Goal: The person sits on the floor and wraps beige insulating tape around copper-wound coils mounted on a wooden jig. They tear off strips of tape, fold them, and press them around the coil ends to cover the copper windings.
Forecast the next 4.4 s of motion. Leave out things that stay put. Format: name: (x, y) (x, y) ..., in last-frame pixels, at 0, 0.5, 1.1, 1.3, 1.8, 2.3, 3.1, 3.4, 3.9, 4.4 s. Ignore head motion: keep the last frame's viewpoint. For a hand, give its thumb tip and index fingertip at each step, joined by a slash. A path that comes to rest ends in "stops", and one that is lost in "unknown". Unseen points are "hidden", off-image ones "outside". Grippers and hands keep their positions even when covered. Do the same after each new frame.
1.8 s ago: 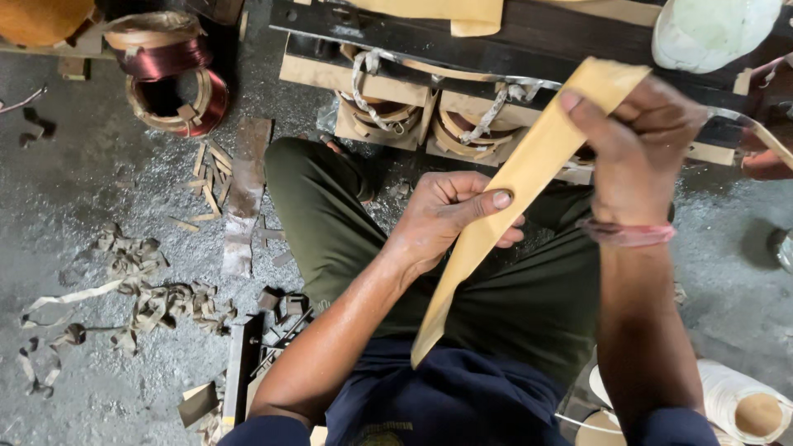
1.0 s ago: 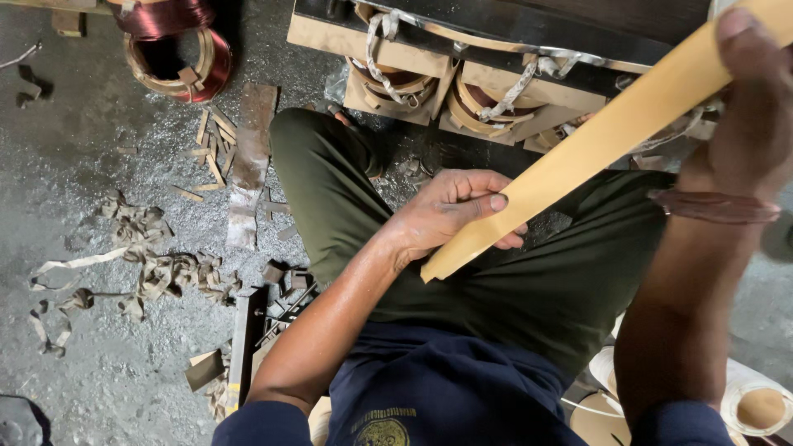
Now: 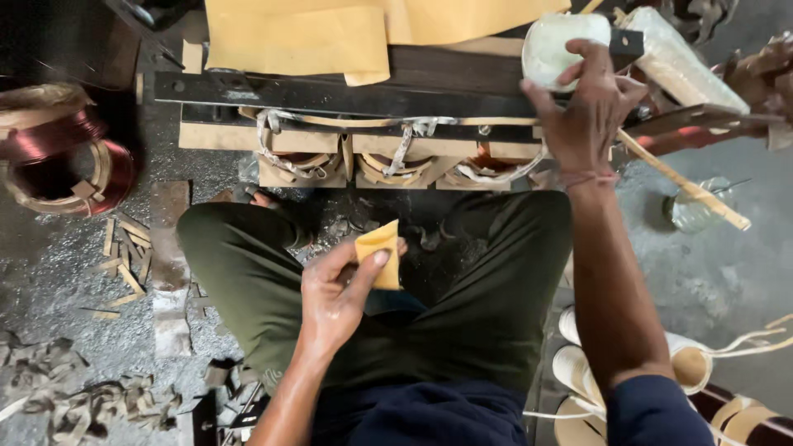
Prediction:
beige insulating paper strip: (379, 254) (370, 273) (351, 270) (347, 265) (323, 210) (312, 175) (310, 134) (313, 177) (296, 220) (312, 170)
left hand: (387, 252)/(392, 234) (355, 259)/(376, 243) (332, 235)/(357, 216) (323, 227)/(351, 215) (311, 198)/(322, 181) (270, 132)/(262, 101) (284, 133)/(279, 107) (288, 138)/(285, 120) (288, 145)/(287, 123) (288, 128)/(289, 115)
right hand: (516, 92)/(559, 60) (549, 84)/(564, 71) (410, 231)/(405, 187) (363, 227)/(337, 188) (336, 208)/(333, 188) (310, 132)/(317, 131) (304, 136)/(311, 119) (307, 155)/(315, 146) (252, 161)/(262, 160) (264, 96)/(283, 81)

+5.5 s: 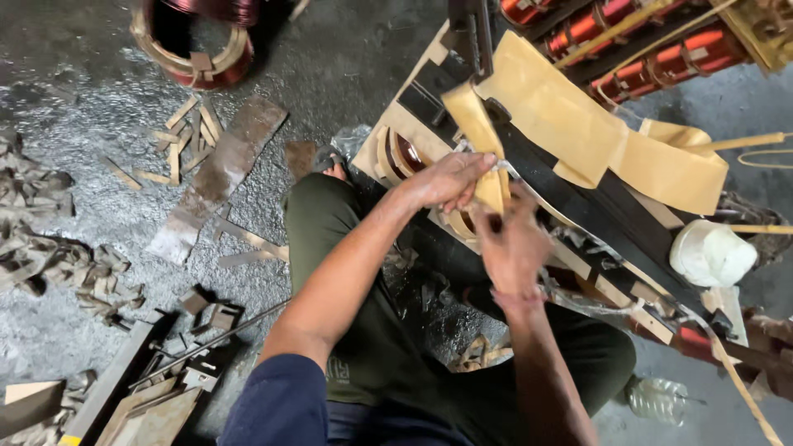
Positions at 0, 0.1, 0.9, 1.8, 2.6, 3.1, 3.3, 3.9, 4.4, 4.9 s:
beige insulating paper strip: (481, 142) (490, 156) (487, 221) (553, 113) (506, 202) (493, 135) (515, 126) (508, 192) (510, 180) (513, 186)
left hand: (492, 154)/(498, 174) (488, 156)/(497, 167) (481, 171)/(487, 160) (499, 161)/(504, 163) (495, 159)/(504, 163) (500, 156)/(506, 153) (499, 156)/(496, 154) (502, 160)/(504, 157) (499, 148)/(494, 172) (500, 177)/(519, 160)
right hand: (476, 204)/(516, 183) (481, 206)/(517, 189) (504, 179)/(488, 181) (515, 154)/(535, 148) (495, 204)/(522, 185) (533, 158)/(576, 123) (516, 141)/(547, 131) (517, 170)/(522, 164) (492, 206)/(520, 200) (528, 181)/(540, 186)

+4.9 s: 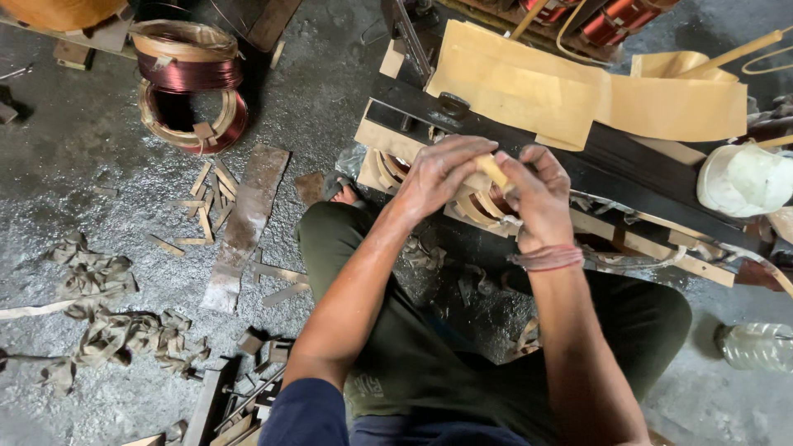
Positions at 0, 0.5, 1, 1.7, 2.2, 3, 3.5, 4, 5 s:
beige insulating paper strip: (491, 170) (487, 162) (517, 104) (501, 174) (486, 200) (510, 168) (529, 158) (513, 174) (527, 166)
left hand: (476, 164)/(490, 143) (482, 143)/(488, 136) (492, 134)/(487, 134) (502, 133)/(476, 158) (479, 159)/(495, 151) (500, 149)/(485, 151) (508, 161)/(505, 154) (510, 152)/(497, 150) (526, 161)/(512, 156)
right hand: (504, 162)/(519, 163) (547, 160)/(559, 158) (527, 178)/(539, 167) (498, 192)/(528, 166) (489, 211)/(462, 217) (493, 186)/(491, 170) (535, 187)/(521, 195) (504, 186)/(501, 176) (541, 162)/(538, 169)

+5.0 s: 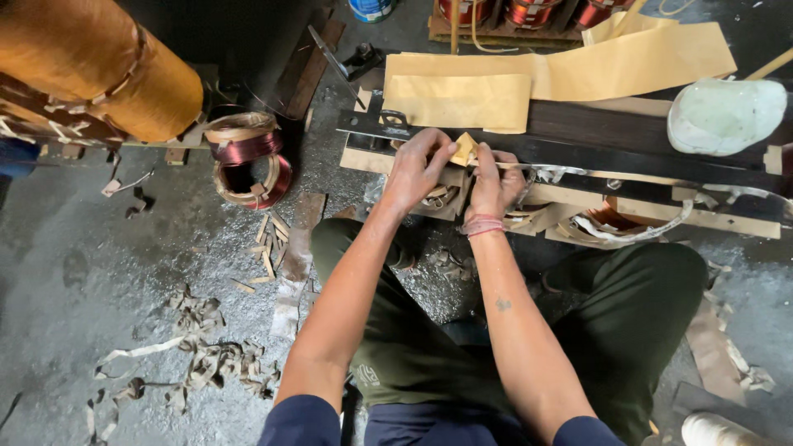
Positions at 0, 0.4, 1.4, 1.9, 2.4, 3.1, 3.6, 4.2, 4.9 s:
beige insulating paper strip: (463, 151) (460, 150) (457, 170) (454, 168) (453, 169) (447, 166) (462, 168) (459, 162) (449, 159)
left hand: (451, 145)/(441, 144) (453, 141)/(442, 140) (459, 161)/(462, 157) (457, 160)/(460, 156) (453, 158)/(461, 161) (456, 157)/(462, 157) (461, 194)/(472, 154) (450, 163)/(447, 157) (450, 147)/(454, 134)
right hand: (483, 145)/(483, 153) (467, 169)/(469, 148) (667, 154)/(693, 146) (668, 137)/(694, 132) (444, 242)/(481, 177) (429, 229)/(459, 169) (471, 177)/(466, 170) (474, 175)/(470, 180) (466, 161)/(460, 161)

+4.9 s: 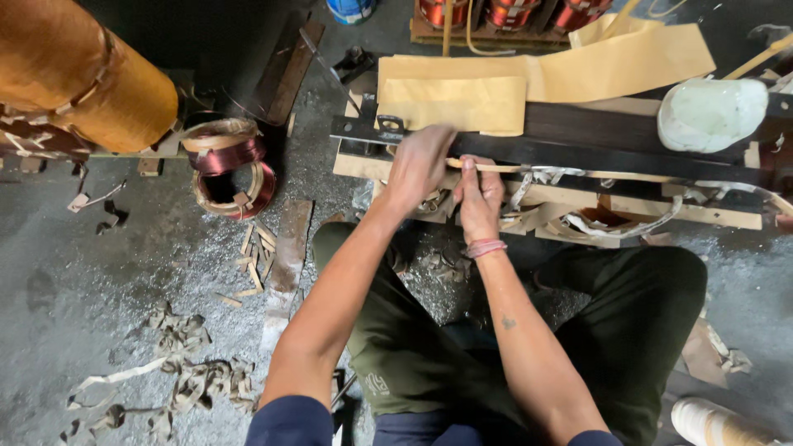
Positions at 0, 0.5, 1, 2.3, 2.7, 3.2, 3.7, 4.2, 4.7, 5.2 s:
beige insulating paper strip: (454, 162) (465, 164) hidden (433, 155) stops
beige insulating paper strip: (452, 104) (452, 104) (452, 104) (451, 97) (524, 145) (540, 286) (542, 282) (546, 302) (546, 301) (543, 312)
left hand: (453, 150)/(456, 136) (459, 171)/(461, 154) (475, 162)/(450, 173) (505, 130)/(523, 74) (534, 180)/(549, 155) (555, 319)/(561, 281) (565, 320)/(560, 245) (559, 275)/(585, 280) (559, 278)/(570, 291) (554, 286)/(566, 303)
right hand: (468, 163)/(461, 163) (480, 228)/(486, 245) (512, 276)/(522, 279) (511, 279)/(519, 270) (519, 279)/(524, 269) (622, 295)/(619, 288) (575, 290)/(609, 255) (596, 242)/(629, 222) (591, 227)/(621, 210) (617, 210)/(659, 182)

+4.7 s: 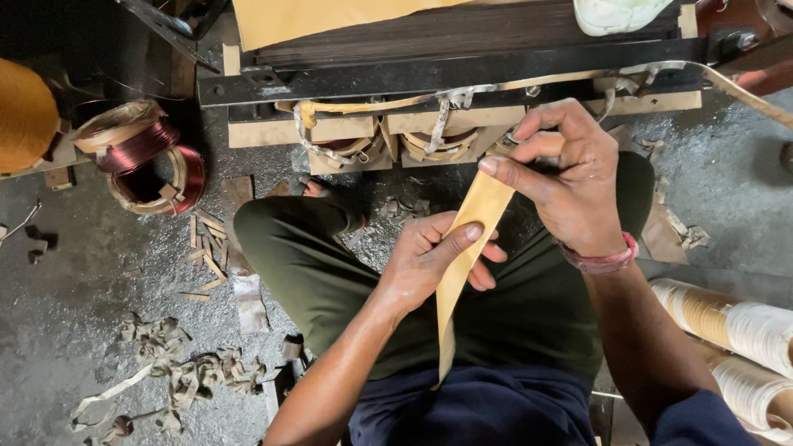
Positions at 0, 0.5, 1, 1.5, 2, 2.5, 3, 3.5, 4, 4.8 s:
beige insulating paper strip: (461, 254) (463, 264) (370, 182) (467, 204) (501, 156) (587, 123) (453, 230) (400, 246) (403, 229) (425, 201)
left hand: (472, 225)/(491, 234) (469, 234)/(490, 247) (339, 133)/(389, 115) (464, 193)/(493, 201) (460, 199)/(486, 216) (439, 227)/(449, 231) (441, 215)/(449, 202) (387, 215)/(407, 206) (392, 195)/(420, 183) (345, 110)/(348, 89)
right hand: (494, 162)/(522, 135) (514, 137)/(554, 93) (441, 297)/(432, 279) (474, 76)/(485, 83) (561, 47)/(565, 58) (652, 79)/(652, 38) (585, 14)/outside (590, 31)/(620, 5) (446, 200)/(428, 159) (424, 172)/(422, 174)

